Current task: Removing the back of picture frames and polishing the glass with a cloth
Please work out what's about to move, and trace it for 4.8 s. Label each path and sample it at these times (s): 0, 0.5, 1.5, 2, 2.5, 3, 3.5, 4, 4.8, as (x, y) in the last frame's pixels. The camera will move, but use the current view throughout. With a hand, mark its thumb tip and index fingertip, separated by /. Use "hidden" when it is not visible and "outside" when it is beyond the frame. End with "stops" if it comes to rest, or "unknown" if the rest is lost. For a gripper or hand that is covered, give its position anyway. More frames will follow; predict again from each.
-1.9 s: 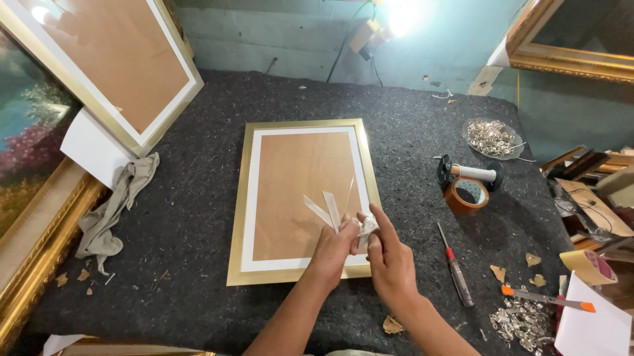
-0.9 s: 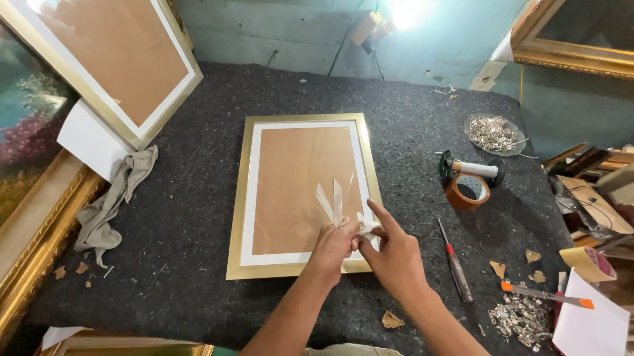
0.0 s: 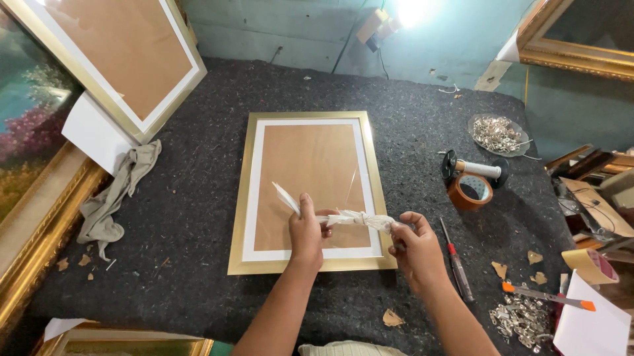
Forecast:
clear plastic wrapping strips: (352, 219) (365, 228) (373, 242) (375, 250) (365, 224) (365, 232) (369, 246) (378, 245) (379, 216)
left hand: (305, 197)/(326, 210) (332, 212)/(345, 222) (368, 231)/(366, 227) (381, 240)/(374, 239) (367, 228)/(356, 234) (373, 240)/(367, 232) (368, 239)/(364, 223) (380, 247)/(381, 240) (332, 213)/(321, 207)
right hand: (395, 228)/(402, 219) (393, 223)/(381, 213) (369, 244)/(366, 236) (387, 226)/(377, 235) (371, 233)/(387, 220) (369, 244)/(367, 233) (375, 247)/(369, 250) (381, 232)/(372, 226) (414, 216)/(409, 212)

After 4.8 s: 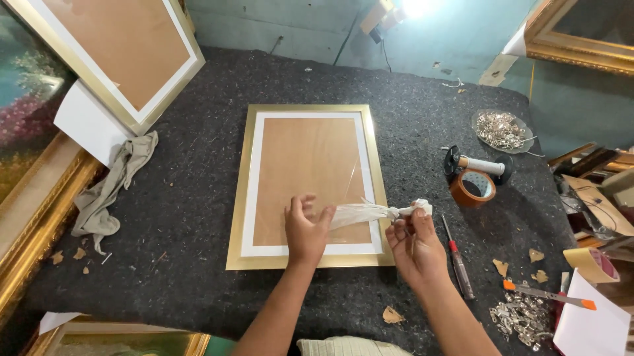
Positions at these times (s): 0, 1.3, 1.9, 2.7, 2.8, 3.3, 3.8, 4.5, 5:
clear plastic wrapping strips: (381, 212) (383, 227) (360, 238) (372, 242) (367, 239) (370, 248) (352, 226) (358, 224) (361, 237)
left hand: (334, 208)/(322, 202) (371, 229)/(368, 225) (367, 242)/(359, 219) (372, 247)/(367, 231) (370, 242)/(368, 227) (373, 248)/(370, 233) (356, 227)/(349, 218) (361, 219)/(358, 213) (365, 237)/(361, 231)
right hand: (417, 212)/(412, 207) (378, 229)/(383, 221) (361, 243)/(360, 221) (379, 228)/(376, 224) (374, 231)/(376, 225) (378, 231)/(377, 224) (384, 227)/(383, 214) (367, 235)/(375, 229) (367, 240)/(364, 226)

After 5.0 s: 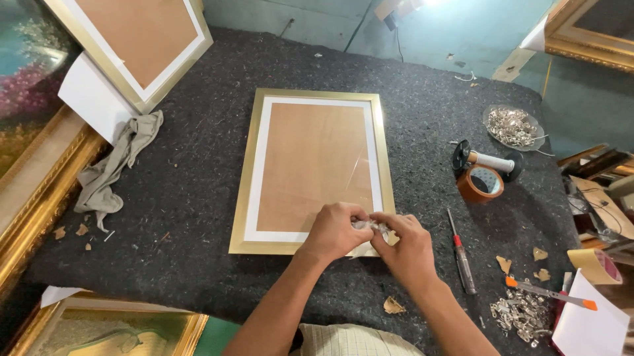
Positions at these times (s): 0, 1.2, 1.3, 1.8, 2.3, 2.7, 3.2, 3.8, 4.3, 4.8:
clear plastic wrapping strips: (369, 229) (369, 226) (372, 228) (373, 213) (375, 205) (377, 206) (384, 216) (372, 220) (375, 218) (364, 221)
left hand: (374, 230)/(370, 223) (371, 224)/(367, 204) (371, 226)/(366, 208) (372, 217)/(365, 194) (381, 217)/(381, 211) (383, 224)/(382, 222) (365, 218)/(367, 220) (354, 201)/(361, 211) (369, 215)/(372, 218) (372, 222)/(366, 207)
right hand: (375, 233)/(373, 218) (375, 225)/(375, 227) (375, 227)/(380, 216) (378, 225)/(380, 209) (379, 221)/(381, 204) (376, 213)/(375, 200) (402, 206)/(400, 205) (392, 213)/(385, 208) (382, 211)/(384, 211) (366, 223)/(366, 205)

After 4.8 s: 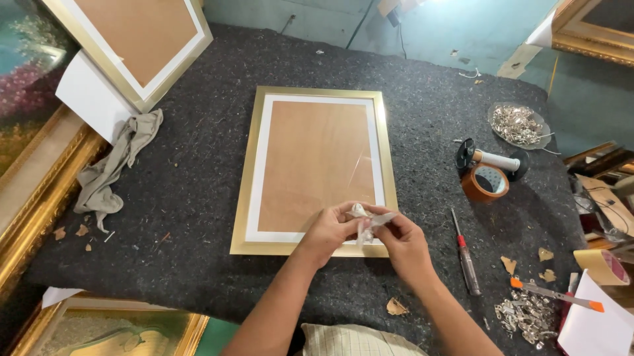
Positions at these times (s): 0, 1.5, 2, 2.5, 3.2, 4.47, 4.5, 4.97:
clear plastic wrapping strips: (366, 222) (369, 217) (364, 220) (367, 215) (361, 226) (336, 210) (336, 212) (518, 241)
left hand: (374, 223)/(368, 208) (368, 207)/(367, 206) (369, 222)/(367, 213) (366, 219)/(357, 204) (365, 229)/(368, 220) (325, 201)/(321, 196) (326, 204)/(320, 198) (372, 205)/(375, 207)
right hand: (368, 225)/(368, 206) (371, 228)/(388, 215) (371, 230)/(384, 216) (374, 223)/(377, 208) (367, 235)/(376, 236) (385, 213)/(376, 221) (382, 214)/(371, 218) (489, 224)/(467, 226)

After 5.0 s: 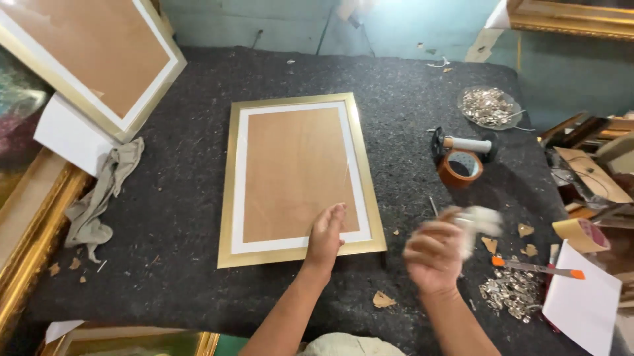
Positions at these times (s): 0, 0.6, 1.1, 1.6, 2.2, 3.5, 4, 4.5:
grey polishing cloth: (101, 196) (101, 196) (101, 196) (101, 196) (217, 249) (363, 194) (358, 215) (349, 141)
left hand: (339, 206)/(347, 207) (369, 226)/(390, 200) (187, 274)/(205, 300) (107, 241)/(97, 234) (190, 215)/(204, 224) (227, 142)/(234, 156) (356, 191)/(355, 188) (287, 113)/(264, 130)
right hand: (451, 210)/(428, 215) (408, 241)/(394, 208) (422, 236)/(414, 265) (268, 215)/(257, 223) (258, 210)/(232, 216) (416, 178)/(418, 156) (344, 221)/(371, 149) (405, 121)/(407, 99)

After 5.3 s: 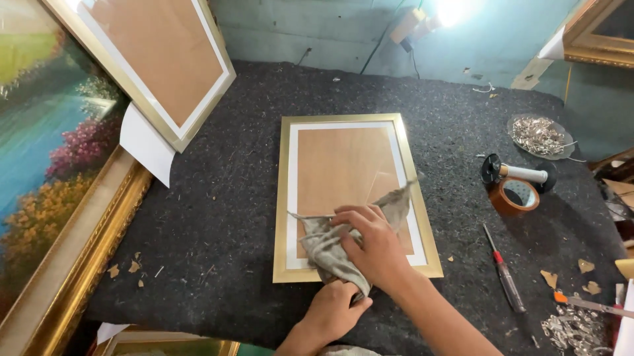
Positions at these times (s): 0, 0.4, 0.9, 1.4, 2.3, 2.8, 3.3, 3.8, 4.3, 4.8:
gold picture frame with white mat: (351, 192) (351, 192) (351, 192) (351, 192) (346, 188) (343, 188) (311, 207) (321, 180) (320, 181) (329, 182)
grey polishing cloth: (347, 242) (354, 239) (356, 240) (365, 246) (408, 229) (401, 241) (391, 210) (222, 214) (381, 149) (277, 128)
left hand: (370, 301)/(352, 307) (350, 274)/(340, 273) (344, 248)/(324, 226) (338, 212)/(362, 217) (333, 267)/(336, 269) (336, 262)/(318, 255) (226, 216)/(230, 206) (219, 171)/(245, 182) (223, 169)/(252, 179) (214, 175)/(245, 178)
right hand: (348, 233)/(335, 229) (357, 276)/(355, 252) (372, 235)/(396, 212) (382, 218)/(364, 223) (410, 217)/(408, 216) (404, 225)/(395, 223) (397, 194)/(394, 189) (226, 225)/(223, 218) (370, 156)/(382, 147) (274, 143)/(274, 131)

